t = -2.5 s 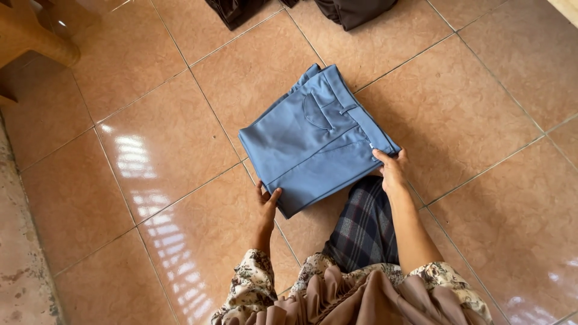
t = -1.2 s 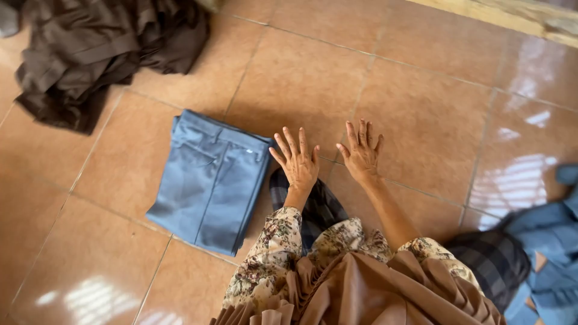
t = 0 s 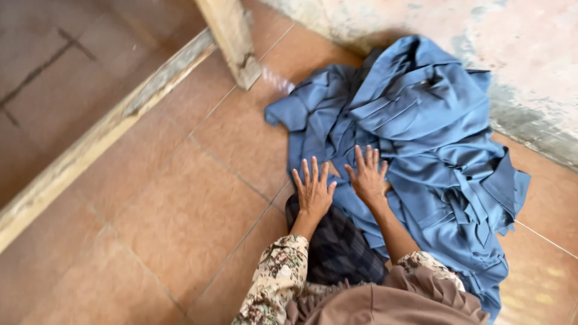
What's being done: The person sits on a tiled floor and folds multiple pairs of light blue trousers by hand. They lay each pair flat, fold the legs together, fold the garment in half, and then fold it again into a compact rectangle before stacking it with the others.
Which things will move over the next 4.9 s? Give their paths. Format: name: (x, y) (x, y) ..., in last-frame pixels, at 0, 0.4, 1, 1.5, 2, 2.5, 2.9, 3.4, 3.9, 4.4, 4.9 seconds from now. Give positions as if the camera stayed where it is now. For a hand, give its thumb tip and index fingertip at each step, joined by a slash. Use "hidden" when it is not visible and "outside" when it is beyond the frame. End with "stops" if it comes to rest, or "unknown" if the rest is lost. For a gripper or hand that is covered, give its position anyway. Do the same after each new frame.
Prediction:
light blue trousers: (420, 99) (420, 99) (390, 162) (387, 162) (361, 159) (362, 169) (368, 173) (359, 164) (242, 118) (233, 216) (227, 219)
left hand: (335, 184)/(325, 164) (343, 168)/(336, 152) (298, 164)/(294, 157) (315, 158)/(307, 154) (270, 217)/(267, 204) (269, 221)/(269, 213) (277, 228)/(262, 191) (248, 184)/(247, 172) (86, 206)/(95, 191) outside (172, 292)/(195, 307)
right hand: (345, 166)/(357, 145) (387, 135)/(383, 118) (310, 187)/(303, 176) (323, 124)/(318, 126) (321, 115)/(306, 118) (302, 177)/(297, 178) (298, 215)/(303, 212) (355, 174)/(365, 166) (273, 107)/(266, 106) (248, 241)/(249, 243) (214, 271)/(217, 271)

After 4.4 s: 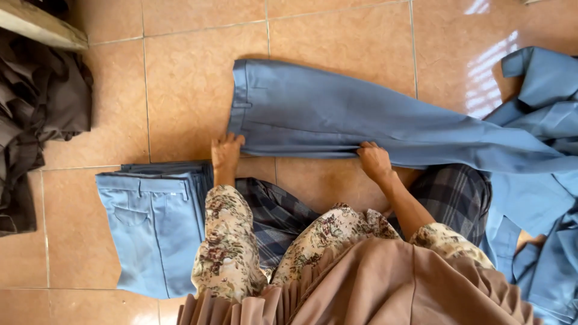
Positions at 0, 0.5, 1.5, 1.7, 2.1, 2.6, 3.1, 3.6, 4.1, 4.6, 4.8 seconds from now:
light blue trousers: (370, 122) (359, 119) (284, 127) (285, 95) (295, 123) (295, 123) (296, 124) (297, 128) (296, 127) (341, 123) (350, 123)
left hand: (238, 140)/(239, 144) (299, 142)/(293, 165) (170, 124)/(187, 124) (155, 108)/(168, 100) (167, 146)/(179, 146) (288, 167)/(290, 161) (288, 166)/(290, 164) (293, 174)/(291, 169) (292, 165)/(288, 150) (356, 161)/(352, 142) (394, 170)/(395, 154)
right hand: (360, 154)/(358, 156) (319, 151)/(319, 153) (386, 126)/(380, 117) (432, 75)/(416, 70) (374, 174)/(369, 167) (400, 155)/(411, 145) (402, 158)/(412, 150) (407, 161)/(413, 150) (391, 149)/(406, 147) (451, 131)/(457, 113) (465, 125)/(473, 101)

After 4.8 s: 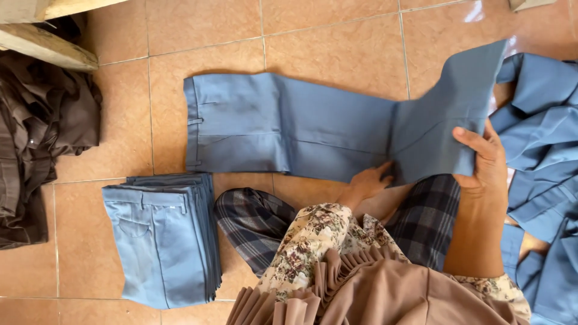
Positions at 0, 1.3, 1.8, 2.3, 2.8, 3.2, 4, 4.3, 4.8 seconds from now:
light blue trousers: (348, 131) (335, 128) (355, 138) (345, 144) (333, 156) (290, 158) (332, 140) (319, 167) (152, 213)
left hand: (392, 176)/(393, 161) (338, 165)/(334, 146) (306, 145)/(317, 150) (303, 169)/(283, 160) (308, 181)/(300, 181) (302, 157)/(288, 141) (321, 183)/(305, 178) (296, 195)/(284, 181) (133, 281)/(119, 261)
right hand: (454, 131)/(461, 108) (425, 132)/(430, 116) (325, 169)/(331, 139) (355, 205)/(361, 170) (363, 202)/(358, 170) (323, 200)/(333, 182) (354, 178)/(352, 178) (370, 141)/(370, 143) (185, 146)/(189, 122)

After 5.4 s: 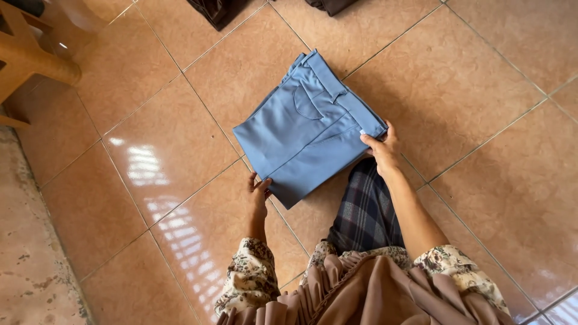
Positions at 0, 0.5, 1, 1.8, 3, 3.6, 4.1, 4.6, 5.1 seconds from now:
light blue trousers: (309, 129) (443, 163) stops
left hand: (270, 181)/(258, 171) (268, 168)/(247, 153) (340, 155)/(325, 133) (495, 200)/(513, 174) outside outside outside outside outside
right hand: (360, 134)/(384, 119) (358, 136)/(376, 113) (363, 152)/(371, 127) (508, 207)/(548, 197) outside outside outside outside outside

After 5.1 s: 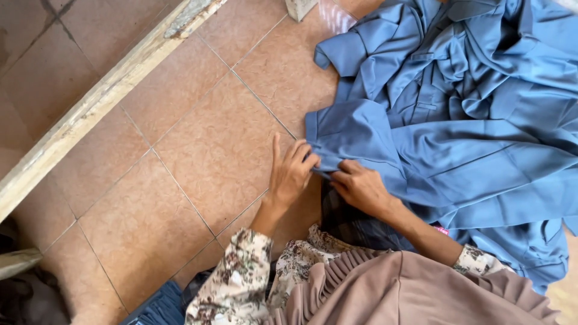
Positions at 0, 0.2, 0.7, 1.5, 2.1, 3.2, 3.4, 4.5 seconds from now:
light blue trousers: (433, 167) (424, 166) (311, 78) (241, 174) (231, 179) (204, 220) (204, 219) (197, 217)
left hand: (313, 168)/(314, 165) (290, 136)/(292, 138) (171, 103)/(181, 90) (214, 235)/(216, 243) (151, 245)/(166, 237) (161, 265)/(158, 261) (225, 243)/(224, 237) (219, 240)/(212, 233)
right hand: (334, 184)/(337, 181) (360, 182)/(365, 176) (338, 58)/(345, 52) (245, 203)/(247, 207) (284, 176)/(285, 179) (296, 185)/(296, 179) (293, 176)/(297, 165) (285, 186)/(291, 173)

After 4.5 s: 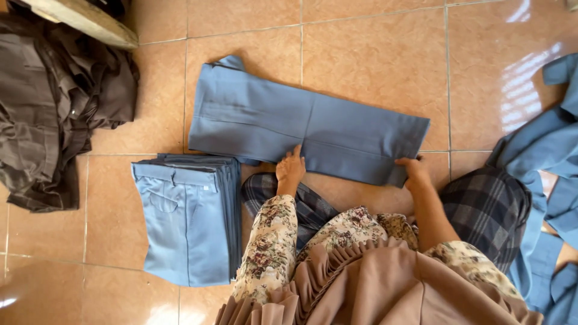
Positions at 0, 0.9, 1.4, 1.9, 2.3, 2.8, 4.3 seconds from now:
light blue trousers: (305, 126) (369, 121) (349, 125) (363, 121) (392, 126) (375, 132) (353, 132)
left hand: (303, 159)/(299, 148) (419, 165)/(422, 161) (332, 142)/(324, 128) (353, 154)/(352, 133) (415, 164)/(418, 159) (324, 149)/(319, 148) (366, 133)/(368, 132)
right hand: (395, 161)/(407, 153) (439, 119)/(455, 96) (433, 150)/(447, 140) (461, 129)/(467, 117) (427, 124)/(438, 106) (394, 168)/(403, 151) (361, 183)/(369, 181)

